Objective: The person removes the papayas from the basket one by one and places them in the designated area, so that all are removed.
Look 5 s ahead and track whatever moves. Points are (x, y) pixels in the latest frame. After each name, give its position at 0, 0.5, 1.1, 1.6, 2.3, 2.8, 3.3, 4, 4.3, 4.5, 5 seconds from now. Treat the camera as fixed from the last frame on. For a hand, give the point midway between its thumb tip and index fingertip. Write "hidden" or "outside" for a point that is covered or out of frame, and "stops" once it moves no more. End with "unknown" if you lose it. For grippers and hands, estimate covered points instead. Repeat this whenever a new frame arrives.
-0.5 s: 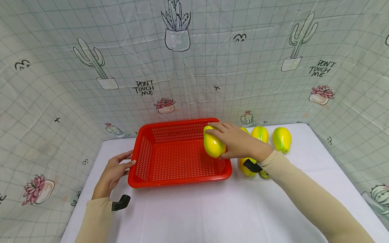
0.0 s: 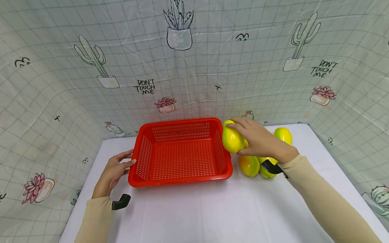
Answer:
yellow-green papaya: (233, 137) (252, 138) (271, 142) (286, 146) (293, 156) (292, 163) (291, 168) (289, 166) (288, 166) (288, 166) hidden
right hand: (233, 138) (251, 140) (270, 144) (284, 149) (291, 159) (290, 165) (289, 169) (286, 168) stops

